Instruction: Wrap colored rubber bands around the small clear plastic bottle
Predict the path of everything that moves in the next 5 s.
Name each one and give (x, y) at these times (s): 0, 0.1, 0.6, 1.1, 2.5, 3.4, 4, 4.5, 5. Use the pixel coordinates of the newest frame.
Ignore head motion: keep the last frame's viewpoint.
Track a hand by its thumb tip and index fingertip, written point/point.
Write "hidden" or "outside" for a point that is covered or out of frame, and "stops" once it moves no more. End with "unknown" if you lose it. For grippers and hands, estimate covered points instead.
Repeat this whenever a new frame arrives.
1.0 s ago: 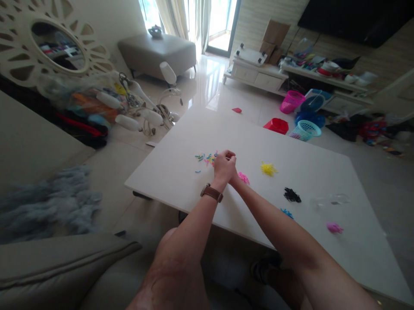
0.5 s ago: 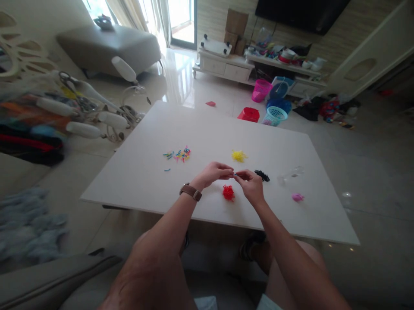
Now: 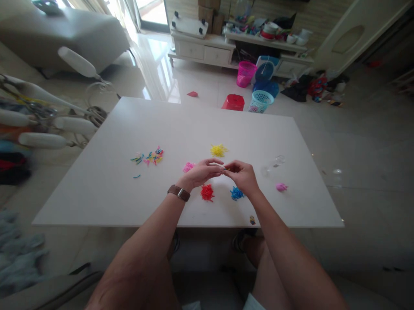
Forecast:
blue rubber band: (223, 170) (225, 169) (232, 169) (233, 164) hidden hidden hidden hidden hidden
left hand: (224, 169)/(222, 165) (225, 168)/(224, 163) (229, 168)/(225, 163) (228, 166)/(223, 162) (235, 180)/(236, 179) (215, 158)/(212, 157) (176, 147)/(176, 146) (136, 164)/(132, 160) (140, 165)/(138, 163)
right hand: (220, 170)/(223, 170) (223, 168)/(226, 168) (234, 165)/(235, 167) (234, 165)/(235, 166) (238, 172)/(240, 171) (242, 171)/(239, 172) (242, 172)/(238, 174) (238, 177)/(236, 178) (235, 179)/(233, 181)

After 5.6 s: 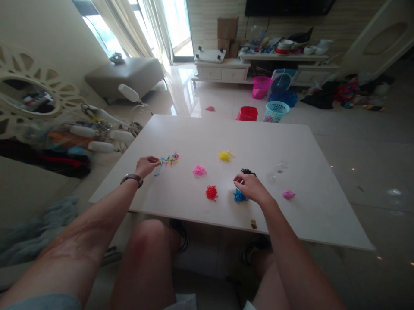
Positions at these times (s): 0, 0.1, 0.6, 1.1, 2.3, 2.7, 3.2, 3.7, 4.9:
blue rubber band: hidden hidden hidden (161, 162) (230, 172) (226, 170) (229, 169) (243, 190) hidden
left hand: (162, 163)/(159, 162) (163, 163)/(159, 162) (164, 160)/(162, 160) (165, 163)/(160, 161) (231, 174)/(228, 171) (227, 170)/(224, 168) stops
right hand: (235, 183)/(233, 184) (235, 183)/(233, 184) (235, 184)/(233, 186) (234, 185)/(232, 187) (229, 174)/(228, 172) (226, 170)/(226, 170) (230, 167)/(231, 169) (246, 192)/(244, 193) (245, 190)/(242, 186)

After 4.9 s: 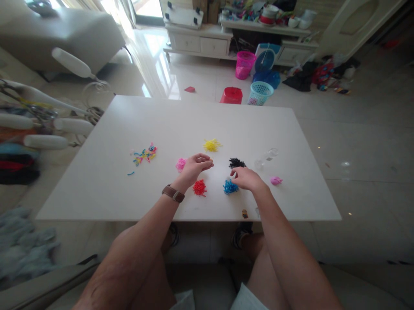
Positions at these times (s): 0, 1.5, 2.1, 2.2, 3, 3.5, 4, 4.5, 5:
right hand: (234, 181)/(231, 177) (236, 185)/(234, 179) (230, 185)/(229, 181) (230, 186)/(229, 181) (229, 185)/(229, 182) (229, 185)/(228, 182) (229, 185)/(228, 182) (224, 170)/(222, 171) (222, 162)/(222, 162)

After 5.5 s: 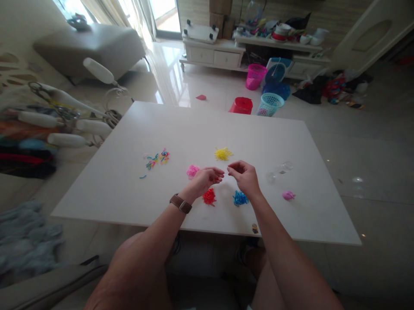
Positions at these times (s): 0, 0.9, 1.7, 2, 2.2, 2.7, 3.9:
yellow rubber band: hidden hidden (218, 177) (218, 177) (218, 177) (216, 167) (218, 174)
left hand: (219, 175)/(223, 173) (195, 169)/(193, 170) (219, 176)/(224, 170) (218, 178)/(224, 172) (218, 178)/(225, 173) (209, 169)/(213, 165) (220, 173)/(219, 174)
right hand: (228, 167)/(229, 168) (230, 172)/(231, 174) (221, 179)/(221, 180) (223, 181)/(222, 181) (223, 182)/(222, 182) (220, 187)/(217, 188) (218, 177)/(218, 178)

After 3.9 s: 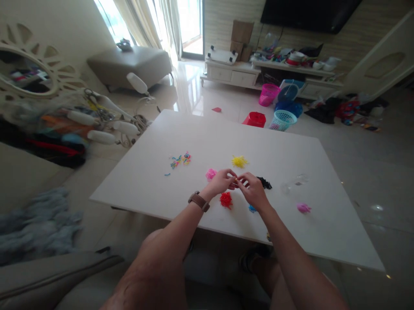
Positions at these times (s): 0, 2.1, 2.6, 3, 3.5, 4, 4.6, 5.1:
small bunch of colored rubber bands: hidden (178, 160) (176, 161) (189, 166) (216, 175) (237, 176) (247, 179) (247, 177)
left hand: (238, 177)/(237, 178) (212, 163)/(216, 162) (212, 163)/(217, 161) unknown

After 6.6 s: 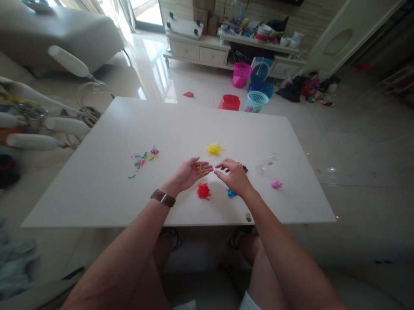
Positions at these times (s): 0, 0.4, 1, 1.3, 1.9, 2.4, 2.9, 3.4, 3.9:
small bunch of colored rubber bands: (202, 170) (213, 172) (213, 172) (214, 171) (214, 174) (213, 174) (215, 172) (219, 169) (218, 169)
left hand: (199, 159)/(207, 164) (213, 167)/(217, 168) (214, 175)/(220, 167) (214, 172)/(217, 162) (214, 171)/(217, 163) (213, 172)/(219, 165) (214, 173)/(218, 165) (213, 161)/(219, 166) (219, 170)/(217, 169)

